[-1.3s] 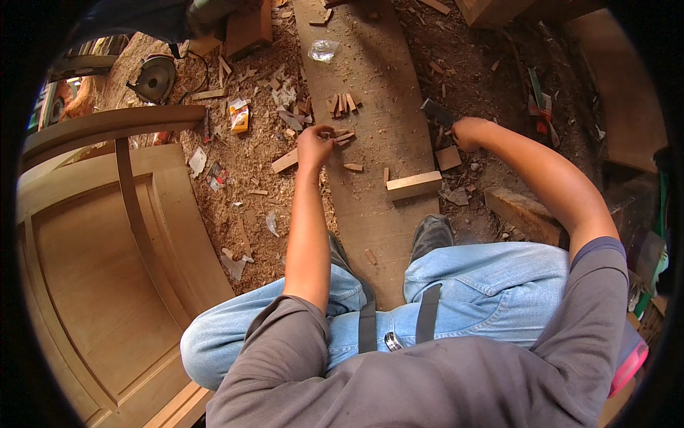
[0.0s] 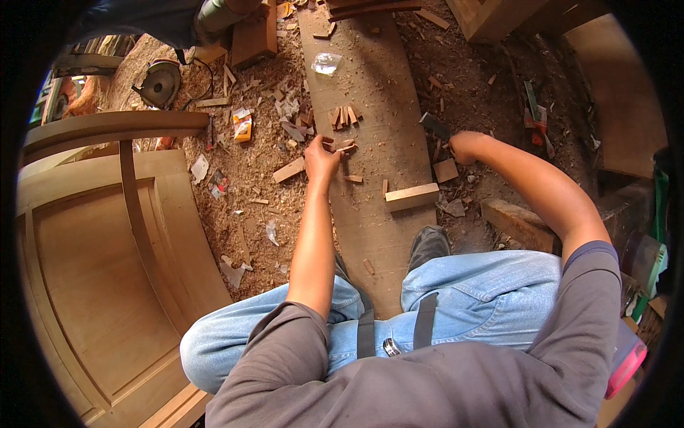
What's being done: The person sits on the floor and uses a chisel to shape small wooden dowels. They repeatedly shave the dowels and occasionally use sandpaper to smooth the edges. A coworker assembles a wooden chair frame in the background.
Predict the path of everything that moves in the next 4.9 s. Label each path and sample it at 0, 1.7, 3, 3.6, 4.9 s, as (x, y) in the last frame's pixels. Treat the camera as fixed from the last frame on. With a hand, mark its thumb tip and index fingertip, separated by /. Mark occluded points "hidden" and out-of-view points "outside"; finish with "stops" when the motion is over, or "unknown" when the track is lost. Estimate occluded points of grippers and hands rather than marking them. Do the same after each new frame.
wide chisel with frayed wooden handle: (442, 133) (444, 135) (448, 133) (447, 133) (424, 141)
left hand: (340, 152)/(329, 143) (337, 159)/(336, 156) (352, 146)/(345, 142) (339, 146)/(336, 143) (354, 136)/(338, 111)
right hand: (462, 156)/(460, 154) (460, 159)/(461, 157) (455, 156)/(461, 153) (457, 157)/(462, 155) (418, 140)/(406, 146)

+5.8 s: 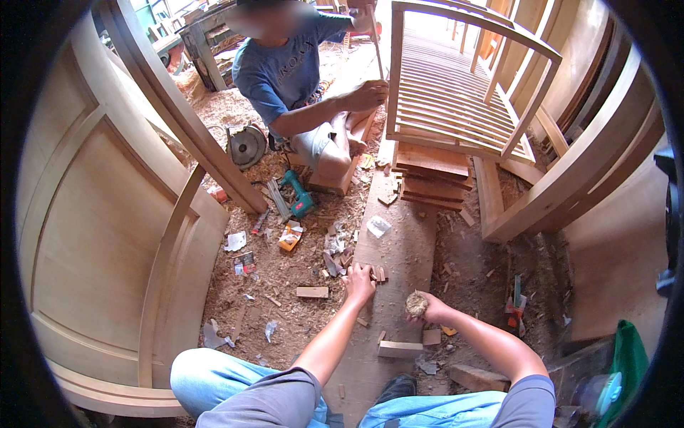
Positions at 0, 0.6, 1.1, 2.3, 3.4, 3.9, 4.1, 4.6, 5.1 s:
wide chisel with frayed wooden handle: (416, 306) (425, 295) (425, 297) (426, 270) (386, 279) (385, 280) (386, 278) (380, 282) (381, 287)
small wooden dowel: hidden (377, 276) (387, 274) (380, 294) (376, 298) (378, 298) (378, 297) (378, 296) hidden
left hand: (374, 283)/(369, 271) (380, 283)/(375, 279) (385, 276)/(387, 272) (378, 294)/(377, 289) (374, 298)/(373, 292) stops
right hand: (409, 316)/(405, 302) (412, 300)/(423, 293) (412, 301)/(422, 295) (416, 257)/(425, 254) (394, 264)/(381, 277) (391, 264)/(379, 278) (391, 264)/(379, 279) (383, 268)/(373, 282) (384, 276)/(372, 285)

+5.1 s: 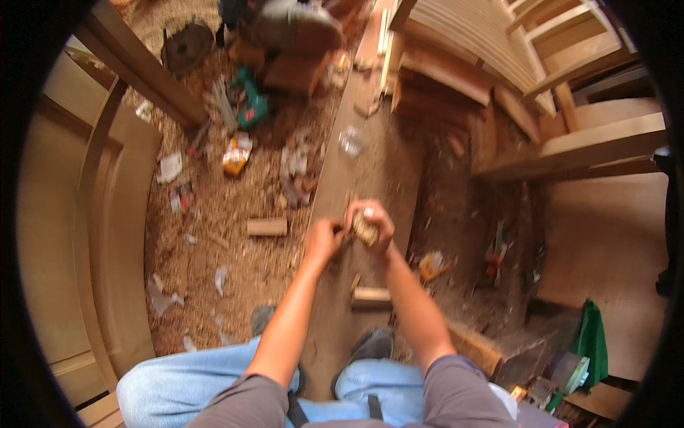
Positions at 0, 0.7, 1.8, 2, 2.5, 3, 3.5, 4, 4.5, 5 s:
wide chisel with frayed wooden handle: (362, 229) (352, 218) (349, 223) (352, 221) (346, 225) (352, 227) (349, 230) stops
right hand: (369, 216)/(350, 224) (352, 207)/(341, 216) (352, 210)/(341, 220) (353, 213)/(343, 224) (349, 217)/(338, 224) (356, 213)/(345, 224) (352, 217)/(338, 225) stops

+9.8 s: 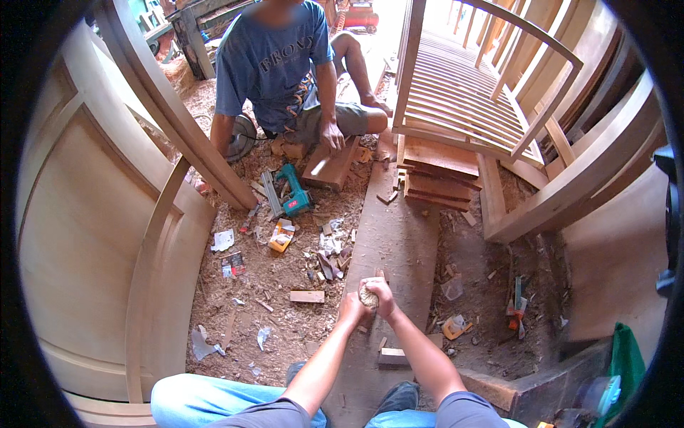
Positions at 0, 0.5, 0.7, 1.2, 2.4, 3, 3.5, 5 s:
wide chisel with frayed wooden handle: (369, 296) (369, 297) (370, 296) (378, 295) (387, 289) stops
right hand: (365, 292)/(363, 286) (366, 289)/(360, 292) (370, 287)/(361, 286) (382, 280)/(370, 293) (395, 272)/(381, 288) (391, 274)/(378, 290) stops

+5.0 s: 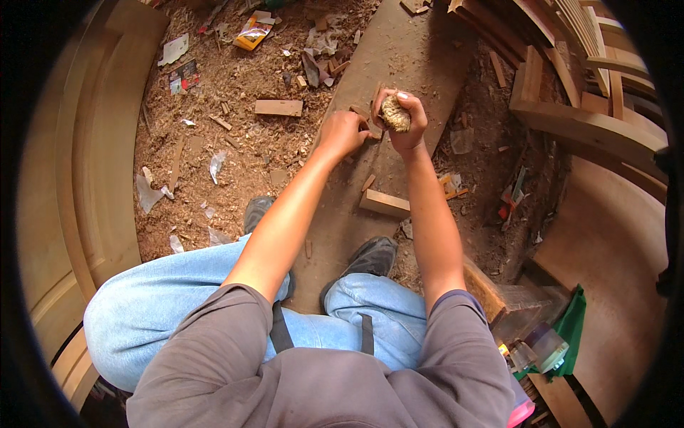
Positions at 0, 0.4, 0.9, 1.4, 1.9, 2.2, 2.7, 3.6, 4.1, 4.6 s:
wide chisel with frayed wooden handle: (392, 117) (401, 121) (398, 118) (392, 119) (391, 118) (412, 108) (417, 151) (518, 163) (508, 154) (504, 156)
small wooden dowel: (373, 135) (373, 132) (370, 135) (369, 134) (371, 136) (369, 95) (415, 46) (491, 67) (497, 79) (499, 88)
left hand: (369, 136)/(363, 126) (368, 133)/(366, 124) (364, 134)/(364, 125) (364, 133)/(362, 123) (366, 133)/(361, 124) (362, 101)/(362, 100) (401, 52)/(408, 50) (487, 67)/(488, 67) (493, 82)/(493, 81) (495, 90)/(494, 89)
right hand: (406, 97)/(381, 111) (417, 100)/(388, 114) (415, 101)/(386, 113) (406, 101)/(379, 114) (407, 101)/(381, 111) (440, 90)/(412, 91) (418, 165)/(417, 148) (514, 159)/(535, 125) (503, 163)/(518, 124) (500, 163)/(516, 126)

